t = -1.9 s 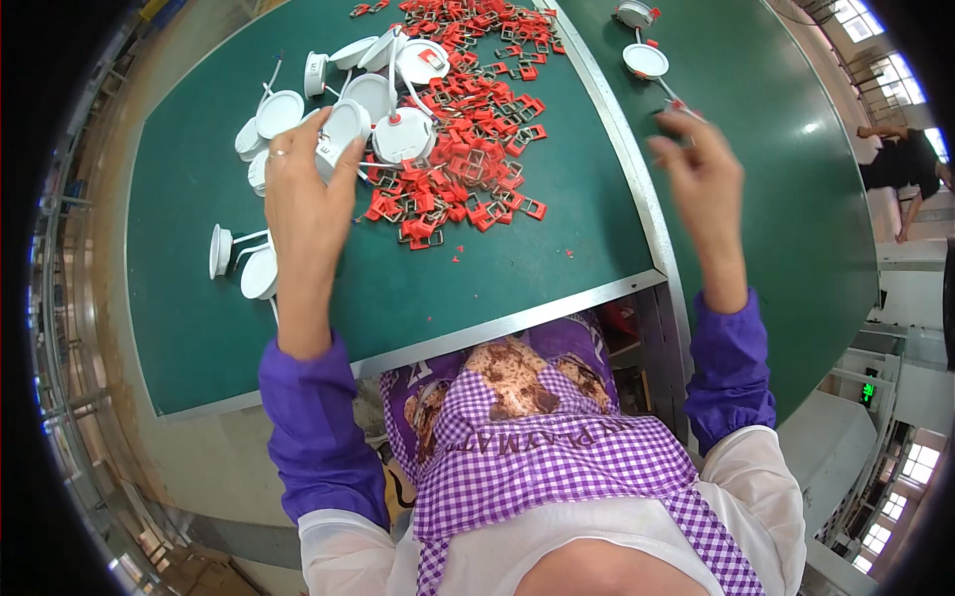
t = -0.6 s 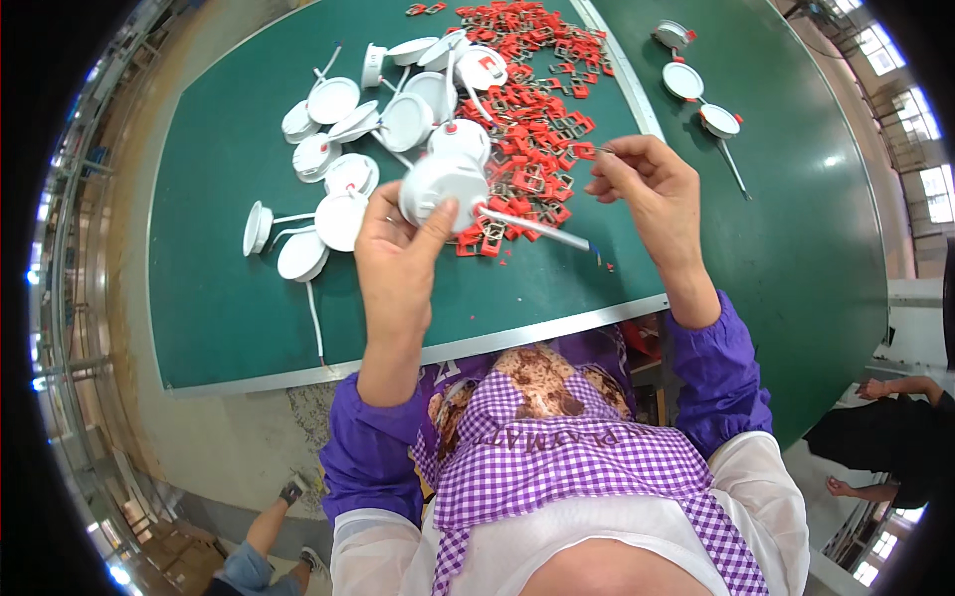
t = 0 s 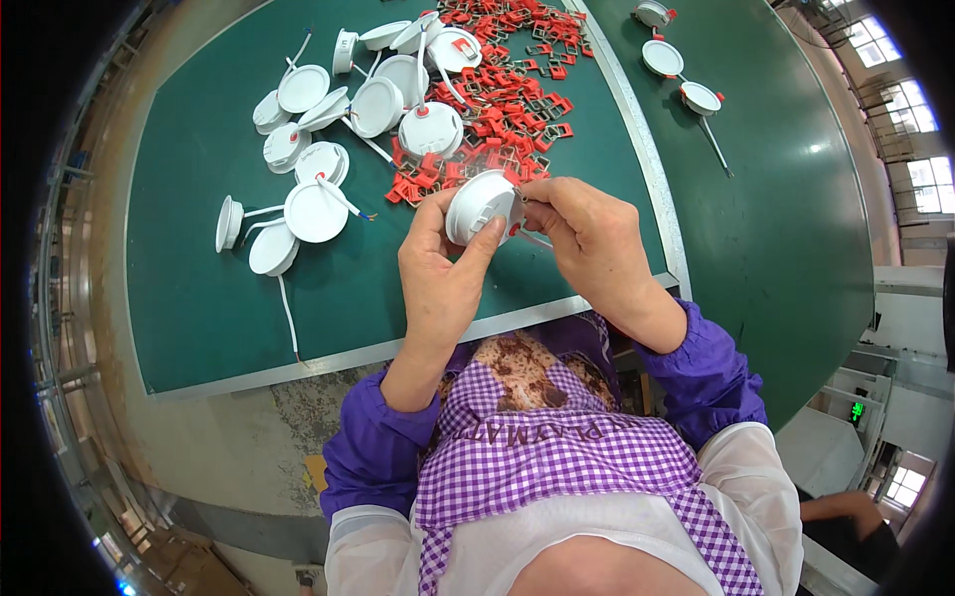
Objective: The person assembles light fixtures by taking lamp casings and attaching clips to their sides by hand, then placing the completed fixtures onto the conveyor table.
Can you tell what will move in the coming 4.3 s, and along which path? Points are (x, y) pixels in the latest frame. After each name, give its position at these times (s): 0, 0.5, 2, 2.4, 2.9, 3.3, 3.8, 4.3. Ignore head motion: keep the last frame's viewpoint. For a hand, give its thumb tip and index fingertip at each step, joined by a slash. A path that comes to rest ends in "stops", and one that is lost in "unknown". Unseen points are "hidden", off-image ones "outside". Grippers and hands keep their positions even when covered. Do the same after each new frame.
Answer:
white round lamp with cable: (482, 207) (497, 241) (469, 261) (481, 233) (473, 236) (473, 238) (516, 265) (702, 138)
red spring clip: (515, 183) (531, 209) hidden hidden (448, 268) (445, 270) (486, 294) hidden
red spring clip: hidden hidden (530, 150) (521, 206) (502, 216) (504, 214) (548, 232) (709, 121)
left hand: (499, 219)/(479, 194) (513, 259)/(492, 235) (438, 244)/(452, 223) (469, 232)/(457, 213) (490, 242)/(467, 218) (493, 252)/(469, 225) (537, 283)/(522, 254) (323, 249)/(313, 200)
right hand: (537, 213)/(529, 191) (552, 230)/(548, 200) (534, 157)/(537, 149) (535, 218)/(535, 210) (527, 234)/(522, 218) (526, 234)/(523, 215) (559, 261)/(553, 216) (641, 162)/(643, 141)

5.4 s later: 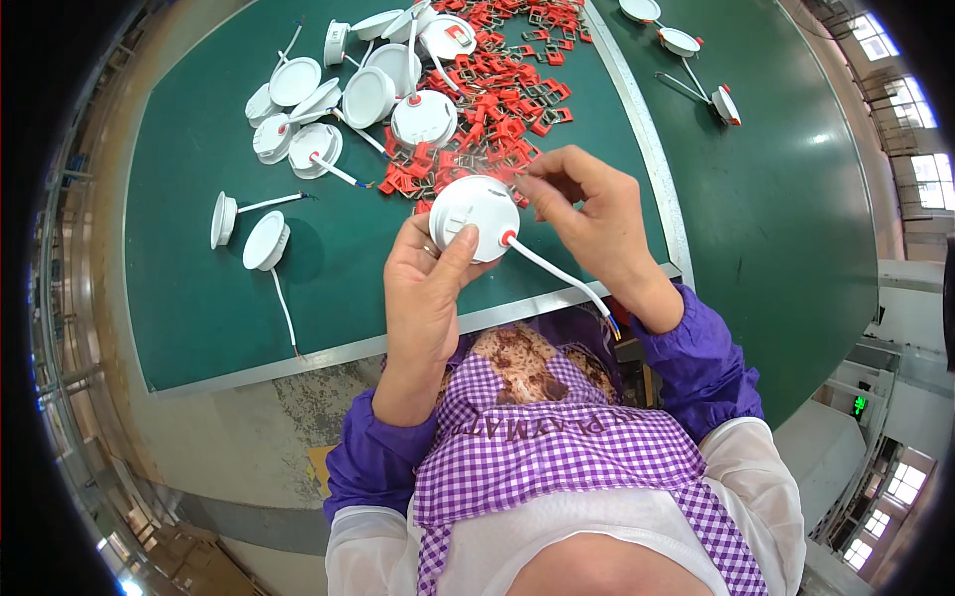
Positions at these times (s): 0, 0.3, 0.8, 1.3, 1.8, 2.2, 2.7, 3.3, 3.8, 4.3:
white round lamp with cable: (475, 218) (469, 214) (478, 221) (497, 241) (511, 260) (512, 275) (469, 255) (481, 231) (473, 232) (521, 255)
red spring clip: (516, 177) (505, 187) (514, 194) (527, 211) (534, 231) (532, 243) (431, 227) (451, 266) (446, 263) (479, 285)
red spring clip: hidden hidden hidden hidden hidden hidden (547, 124) (520, 203) (518, 202) (560, 228)
left hand: (466, 227)/(458, 211) (482, 225)/(463, 202) (495, 231)/(477, 200) (511, 257)/(499, 231) (541, 275)/(526, 240) (537, 290)/(527, 260) (435, 247)/(423, 220) (493, 244)/(473, 212) (500, 249)/(480, 215) (539, 287)/(518, 250)
right hand: (526, 185)/(531, 174) (525, 220)/(524, 200) (527, 221)/(527, 208) (536, 241)/(541, 230) (541, 265)/(545, 228) (539, 283)/(531, 236) (545, 126)/(560, 108) (531, 225)/(539, 209) (530, 230)/(533, 219) (558, 263)/(554, 211)

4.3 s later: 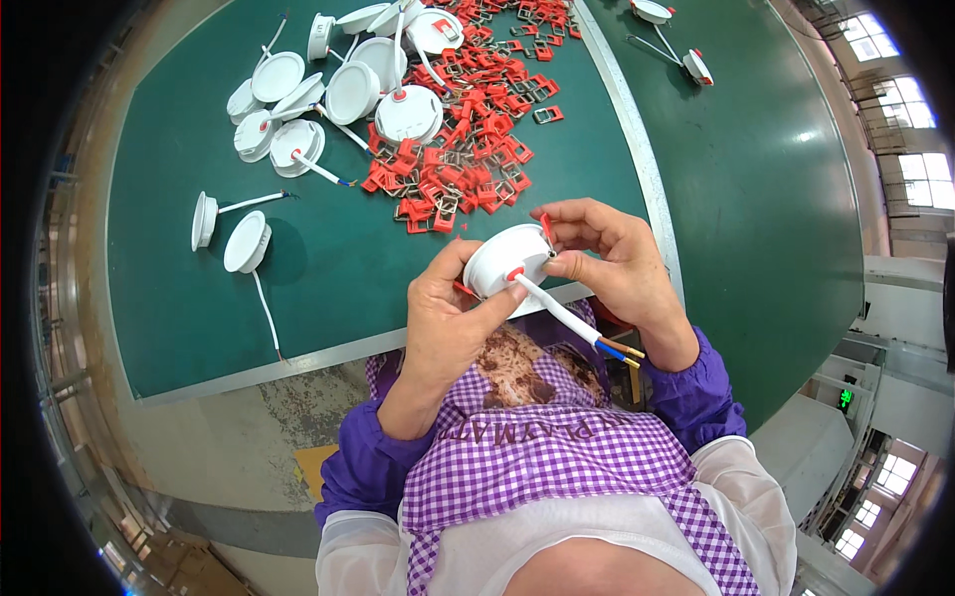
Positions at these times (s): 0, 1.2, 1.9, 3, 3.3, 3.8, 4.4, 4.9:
white round lamp with cable: (509, 264) (703, 85) stops
white round lamp with cable: (246, 241) (234, 245) (442, 224) (504, 267) (471, 291) (433, 271) (472, 251) (440, 244)
red spring clip: hidden (557, 146) (489, 204) (537, 237) (470, 257) (396, 260) (435, 267) (469, 274)
red spring clip: hidden hidden hidden hidden hidden (544, 159) (544, 163) (485, 217)
left hand: (525, 290)/(504, 252) (241, 249)/(221, 220) (452, 230)/(431, 206) (517, 283)/(500, 254) (483, 293)/(467, 242) (409, 265)/(401, 239) (454, 260)/(445, 234) (459, 249)/(440, 227)
right hand: (544, 265)/(540, 211) (555, 156)/(553, 139) (500, 227)/(498, 212) (536, 261)/(530, 222) (524, 202)/(521, 180) (568, 176)/(560, 166) (547, 180)/(548, 172) (508, 236)/(510, 216)

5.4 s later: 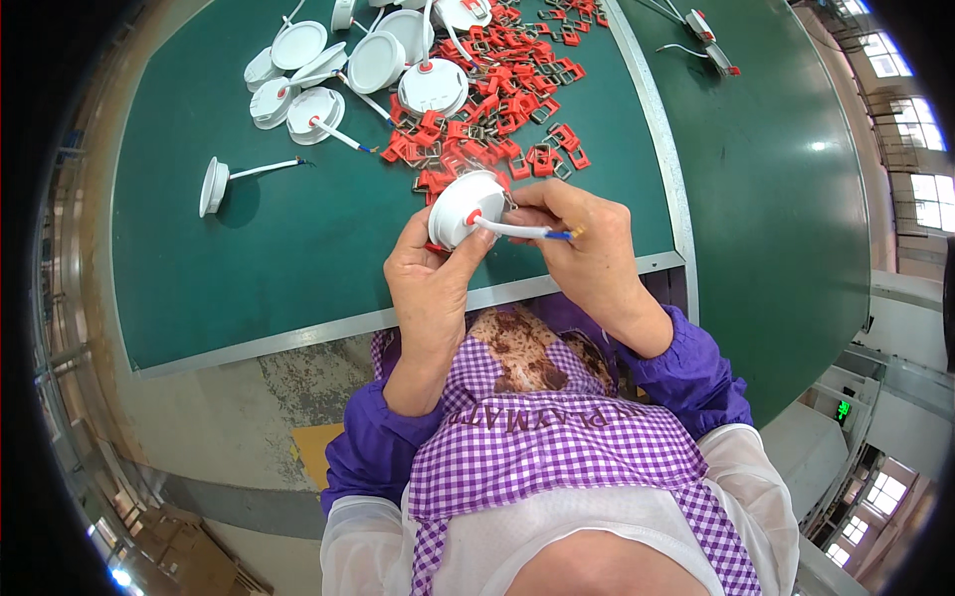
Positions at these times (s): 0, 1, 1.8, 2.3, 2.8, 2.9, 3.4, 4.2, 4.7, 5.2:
white round lamp with cable: (466, 210) (563, 231) (760, 127) stops
white round lamp with cable: (213, 186) (213, 186) (211, 198) (481, 207) (487, 204) (489, 202) (491, 206) (546, 266) (483, 243) (504, 233)
red spring clip: (436, 247) (521, 262) hidden hidden hidden hidden hidden hidden hidden hidden
red spring clip: (504, 186) (594, 197) hidden hidden hidden hidden hidden hidden hidden hidden
red spring clip: hidden hidden (545, 159) (512, 178) (517, 177) (519, 175) (525, 178) (576, 240) hidden hidden
red spring clip: hidden hidden hidden (547, 159) (547, 159) (547, 159) (547, 159) (547, 159) (545, 162) (545, 178)
left hand: (485, 227)/(468, 201) (544, 268)/(526, 219) (215, 200)/(207, 187) (477, 217)/(466, 192) (492, 216)/(473, 194) (494, 218)/(475, 192) (500, 223)/(483, 190) (547, 292)/(540, 256) (474, 246)/(462, 210) (516, 242)/(496, 204)
right hand: (518, 215)/(520, 200) (607, 220)/(602, 182) (543, 162)/(548, 144) (528, 206)/(533, 186) (538, 204)/(537, 186) (536, 205)/(535, 187) (540, 213)/(538, 197) (568, 275)/(566, 219) (560, 177)/(573, 161) (559, 188)/(568, 183)

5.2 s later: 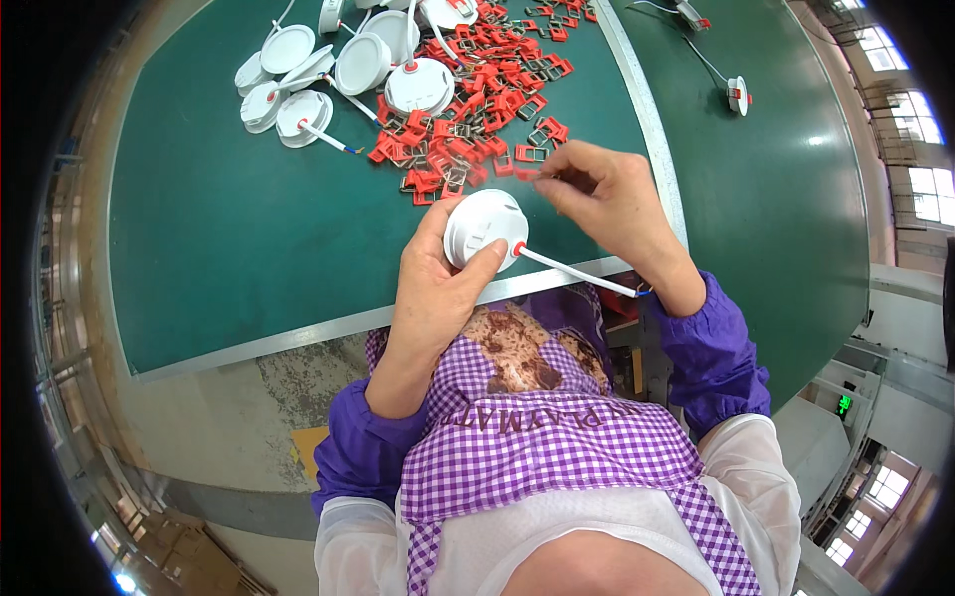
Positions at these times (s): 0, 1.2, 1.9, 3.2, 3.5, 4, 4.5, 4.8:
white round lamp with cable: (486, 231) (500, 244) (749, 123) (777, 115) stops
white round lamp with cable: (303, 118) (303, 118) (300, 121) (400, 223) (428, 206) (453, 204) (477, 232) (487, 268)
red spring clip: (530, 174) (543, 220) hidden hidden hidden hidden hidden hidden
red spring clip: (531, 153) (531, 153) (531, 153) (517, 128) (464, 172) (486, 176) (513, 199) (512, 230)
left hand: (503, 240)/(483, 202) (527, 268)/(521, 233) (289, 142)/(278, 108) (427, 242)/(382, 177) (455, 218)/(431, 181) (479, 215)/(462, 188) (495, 250)/(481, 218) (508, 280)/(497, 241)
right hand: (545, 184)/(555, 179) (551, 250)/(550, 190) (687, 144)/(692, 125) (525, 128)/(530, 131) (488, 183)/(493, 170) (505, 208)/(501, 189) (520, 234)/(524, 172) (524, 258)/(511, 208)

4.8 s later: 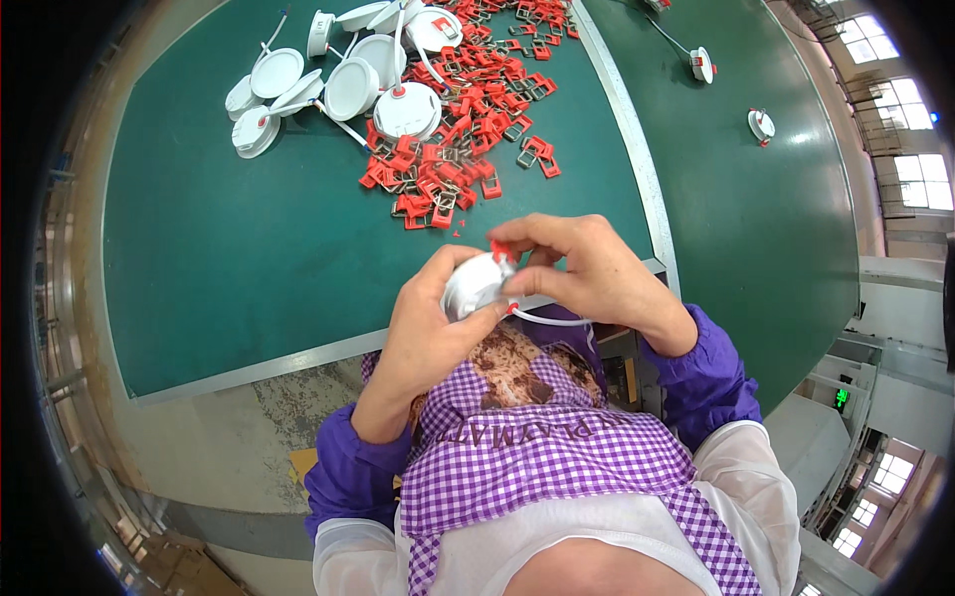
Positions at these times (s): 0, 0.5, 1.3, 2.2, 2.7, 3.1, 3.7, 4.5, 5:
white round lamp with cable: (479, 288) (434, 266) (429, 232) (504, 261) (705, 112) (697, 72) stops
white round lamp with cable: (406, 113) (406, 113) (406, 113) (406, 113) (406, 113) (391, 108) (312, 112) (439, 181) (469, 245)
white round lamp with cable: (351, 88) (351, 88) (351, 88) (351, 88) (351, 88) (366, 95) (364, 106) stops
red spring clip: (501, 250) hidden hidden (464, 291) hidden hidden hidden hidden hidden
red spring clip: hidden (528, 149) (469, 203) (545, 230) hidden hidden hidden hidden hidden
red spring clip: hidden hidden hidden hidden hidden (523, 131) (509, 128) (477, 150) (508, 216)
left hand: (499, 299)/(487, 262) (395, 247)/(392, 231) (452, 245)/(420, 215) (518, 287)/(498, 252) (407, 111)/(378, 87) (380, 82)/(369, 76) (275, 95)/(293, 83) (466, 182)/(438, 157) (490, 258)/(470, 225)
right hand: (514, 277)/(499, 229) (534, 165)/(539, 158) (494, 225)/(480, 211) (538, 269)/(525, 206) (686, 133)/(707, 109) (526, 154)/(533, 142) (515, 139)/(515, 133) (500, 183)/(495, 166) (506, 247)/(505, 193)

